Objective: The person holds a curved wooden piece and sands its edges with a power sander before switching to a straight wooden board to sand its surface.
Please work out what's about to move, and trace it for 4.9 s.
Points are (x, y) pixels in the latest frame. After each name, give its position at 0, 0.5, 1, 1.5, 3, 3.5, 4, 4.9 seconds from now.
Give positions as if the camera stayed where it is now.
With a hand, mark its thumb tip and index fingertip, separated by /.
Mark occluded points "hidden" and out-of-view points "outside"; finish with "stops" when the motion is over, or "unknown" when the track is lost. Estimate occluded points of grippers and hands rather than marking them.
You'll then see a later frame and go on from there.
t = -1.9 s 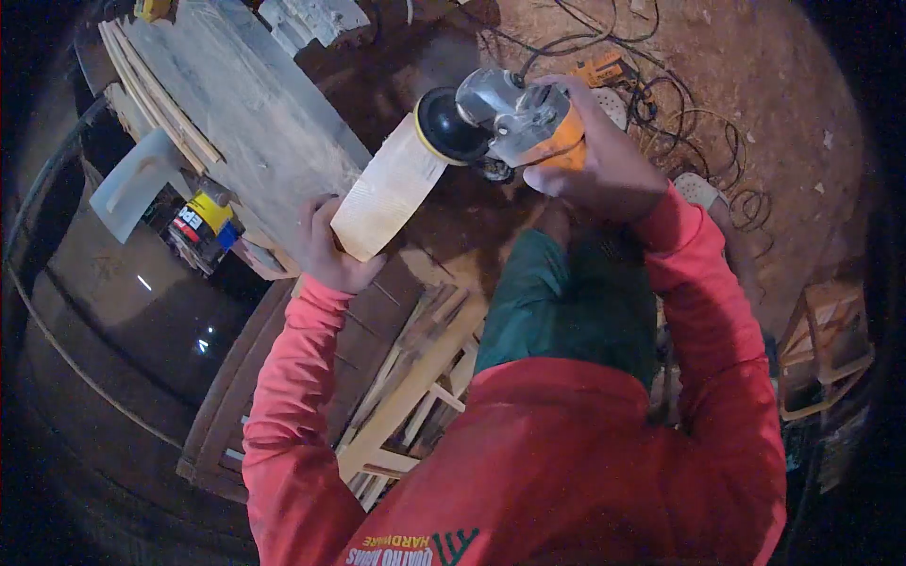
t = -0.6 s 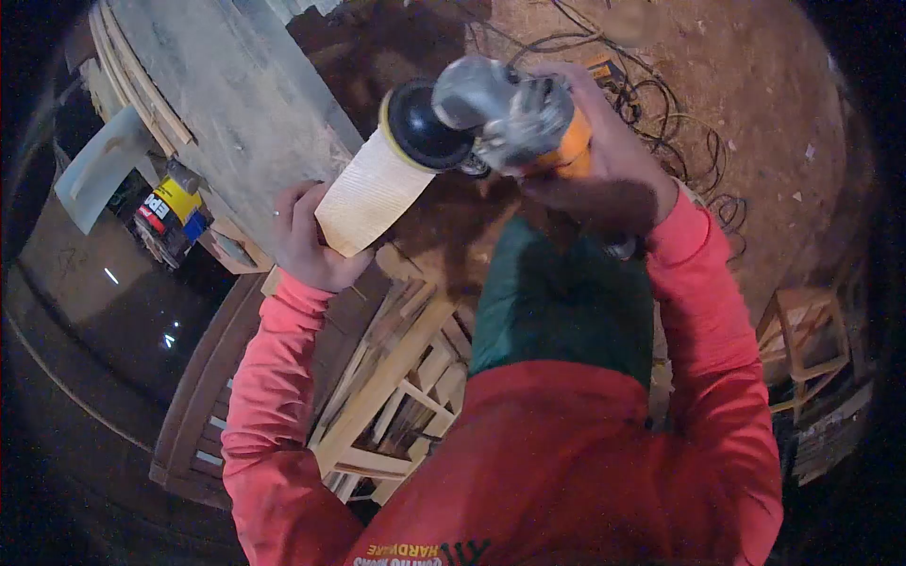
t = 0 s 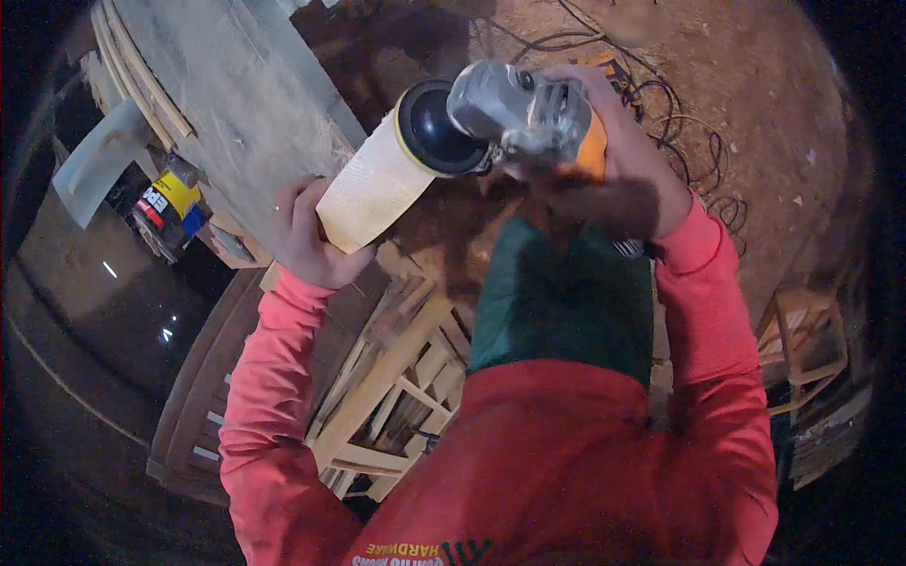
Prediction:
orange and silver disc sander: (524, 120) (540, 109) (550, 103) (534, 101) (540, 110) (527, 125) (510, 134) (550, 108)
left hand: (378, 225)/(336, 179) (373, 232)/(328, 182) (371, 233)/(329, 185) (369, 227)/(333, 183) (364, 228)/(330, 184) (363, 227)/(329, 185) (302, 225)/(303, 196) (289, 222)/(307, 213)
right hand: (548, 176)/(542, 71) (549, 177)/(547, 69) (568, 156)/(563, 69) (550, 153)/(542, 58) (552, 173)/(547, 68) (546, 184)/(549, 67) (527, 222)/(533, 98) (558, 174)/(562, 77)

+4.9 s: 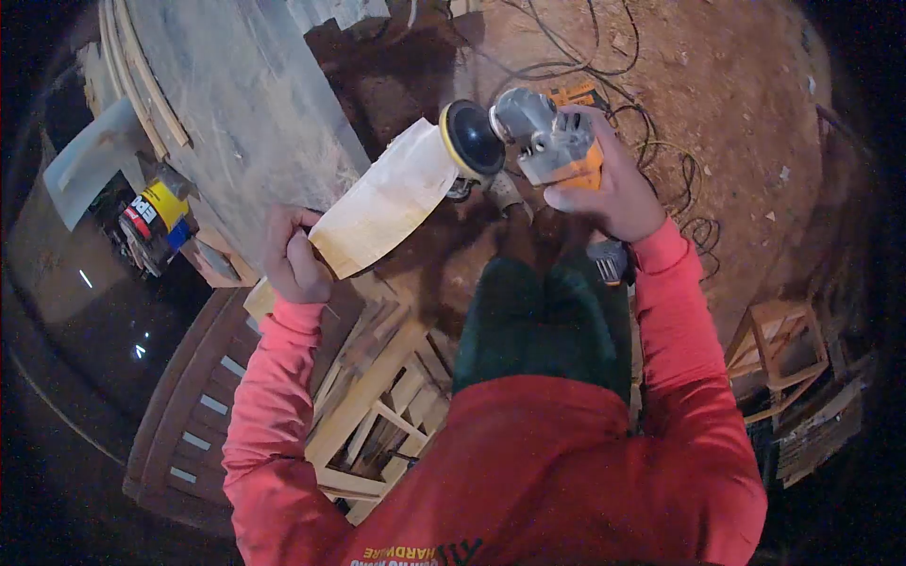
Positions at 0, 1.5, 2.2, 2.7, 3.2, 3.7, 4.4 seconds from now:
orange and silver disc sander: (545, 141) (556, 124) (533, 129) (529, 138) (543, 126) (529, 142) (528, 135)
right hand: (550, 200)/(555, 114) (564, 176)/(562, 104) (547, 191)/(540, 102) (547, 192)/(542, 102) (554, 177)/(549, 97) (547, 195)/(541, 102) (549, 188)/(543, 99)

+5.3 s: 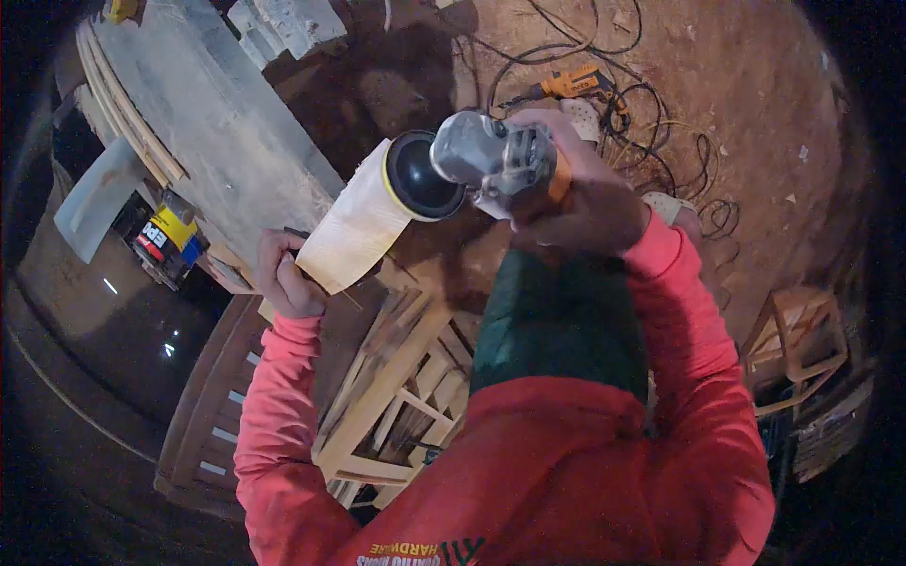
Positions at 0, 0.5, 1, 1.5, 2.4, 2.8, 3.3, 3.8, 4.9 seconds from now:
orange and silver disc sander: (498, 163) (505, 141) (471, 205) (487, 166) (498, 151) (514, 142) (506, 138) (496, 140) (497, 144)
right hand: (521, 220)/(511, 118) (519, 206)/(507, 106) (498, 262)/(485, 159) (509, 230)/(504, 126) (524, 196)/(515, 107) (532, 204)/(521, 112) (525, 202)/(509, 108) stops

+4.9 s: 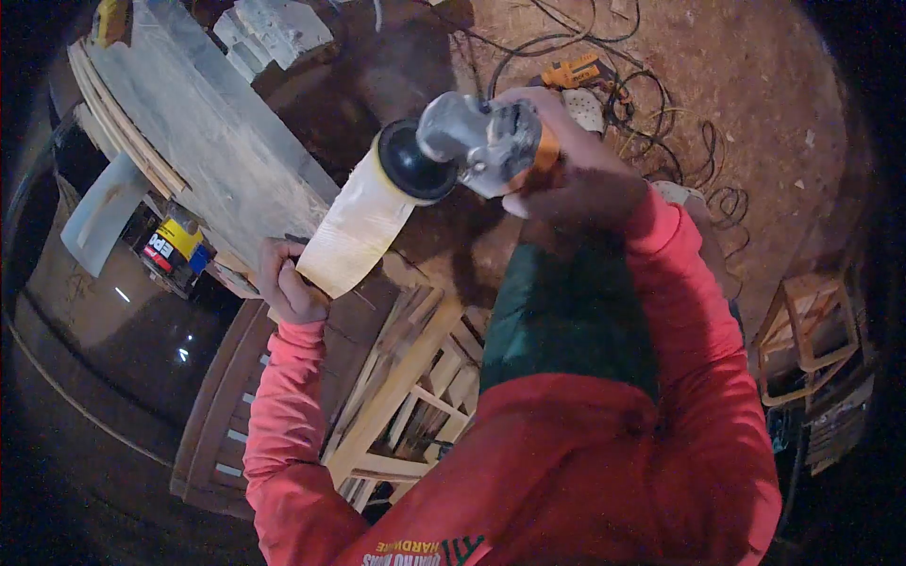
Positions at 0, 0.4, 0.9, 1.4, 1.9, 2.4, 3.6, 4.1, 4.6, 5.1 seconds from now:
orange and silver disc sander: (484, 143) (502, 131) (477, 165) (398, 291) (328, 373) (283, 355) (273, 350) (279, 350) (289, 343) (281, 349)
curved light wooden board: (345, 239) (348, 235) (347, 239) (328, 253) (315, 254) (289, 305) (278, 322) (288, 300) (307, 270) (293, 290)
left hand: (289, 262)/(302, 255) (288, 263)/(302, 255) (286, 262)/(299, 253) (292, 244)/(301, 229) (276, 304)/(264, 298) (272, 319)/(278, 299) (267, 321)/(274, 306) (274, 315)/(275, 297) (281, 312)/(287, 298) (266, 313)/(286, 297)
right hand: (514, 203)/(494, 106) (521, 186)/(506, 100) (494, 232)/(489, 123) (453, 344)/(411, 275) (372, 398)/(320, 380) (312, 374)/(277, 360) (294, 365)/(265, 352) (306, 367)/(273, 354) (323, 366)/(286, 352) (315, 370)/(275, 356)

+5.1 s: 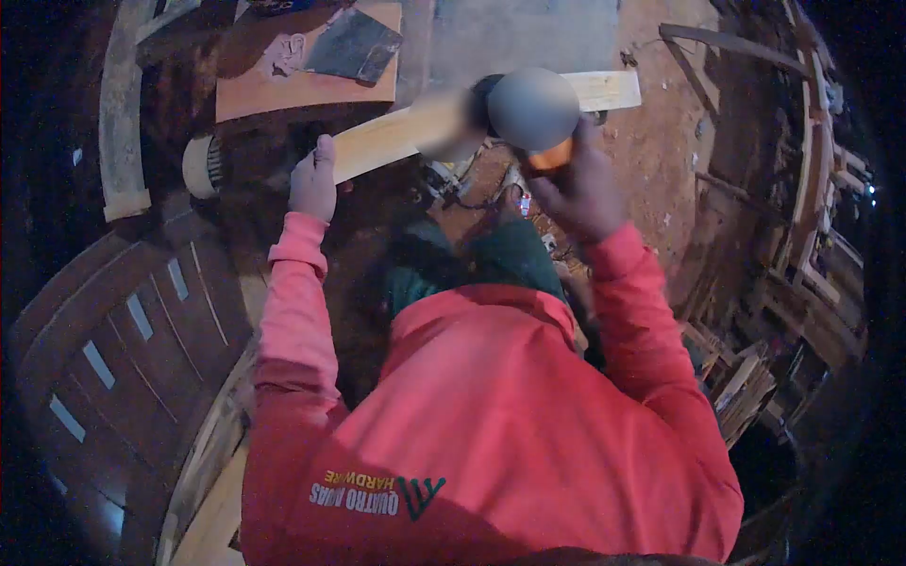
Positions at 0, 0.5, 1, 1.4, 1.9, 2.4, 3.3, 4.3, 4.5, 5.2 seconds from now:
orange and silver disc sander: (531, 119) (545, 126) (650, 107) (520, 110) (502, 127) (620, 117) (666, 126) (673, 127) (679, 127) (672, 119)
curved light wooden board: (467, 112) (479, 108) (490, 104) (463, 109) (484, 107) (524, 104) (517, 108) (518, 106) (510, 103) (538, 106)
left hand: (327, 138)/(340, 153) (357, 140)/(340, 148) (355, 141)/(337, 144) (304, 129)/(336, 144) (360, 138)/(335, 141) (490, 84)/(468, 76) (481, 75)/(470, 77) (486, 76)/(475, 83) (482, 72)/(469, 81) (522, 70)/(519, 77)
right hand: (534, 173)/(565, 109) (555, 179)/(581, 119) (649, 146)/(671, 105) (532, 163)/(549, 97) (519, 178)/(541, 108) (625, 166)/(645, 120) (667, 164)/(681, 128) (675, 152)/(678, 123) (677, 156)/(686, 125) (677, 149)/(679, 119)

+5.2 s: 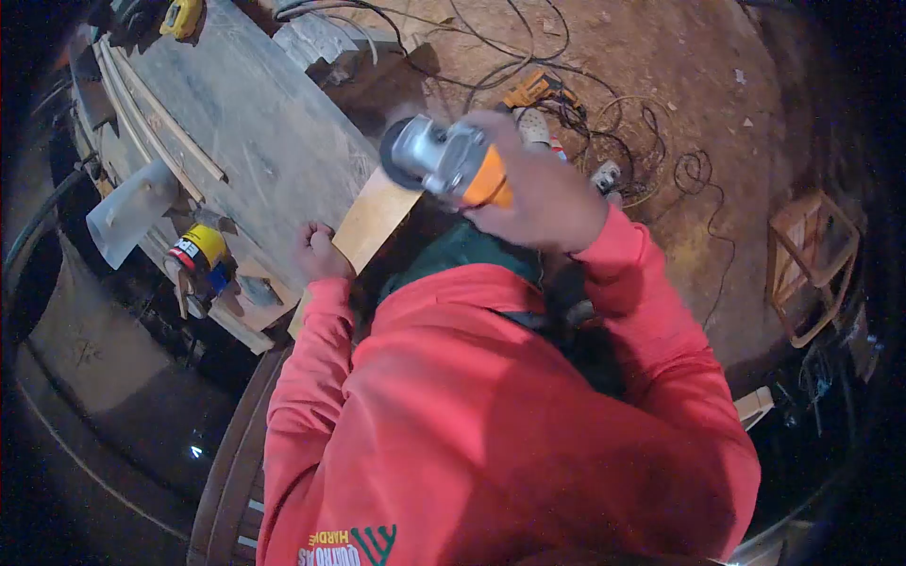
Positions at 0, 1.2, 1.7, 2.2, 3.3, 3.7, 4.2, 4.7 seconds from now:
orange and silver disc sander: (446, 160) (496, 102) (489, 97) (501, 102) (495, 114) (469, 137) (494, 110) (471, 118)
right hand: (482, 205)/(476, 124) (515, 122)/(499, 89) (511, 122)/(493, 84) (520, 118)/(509, 96) (515, 150)/(500, 90) (500, 178)/(483, 101) (515, 135)/(501, 85) (500, 155)/(480, 90)

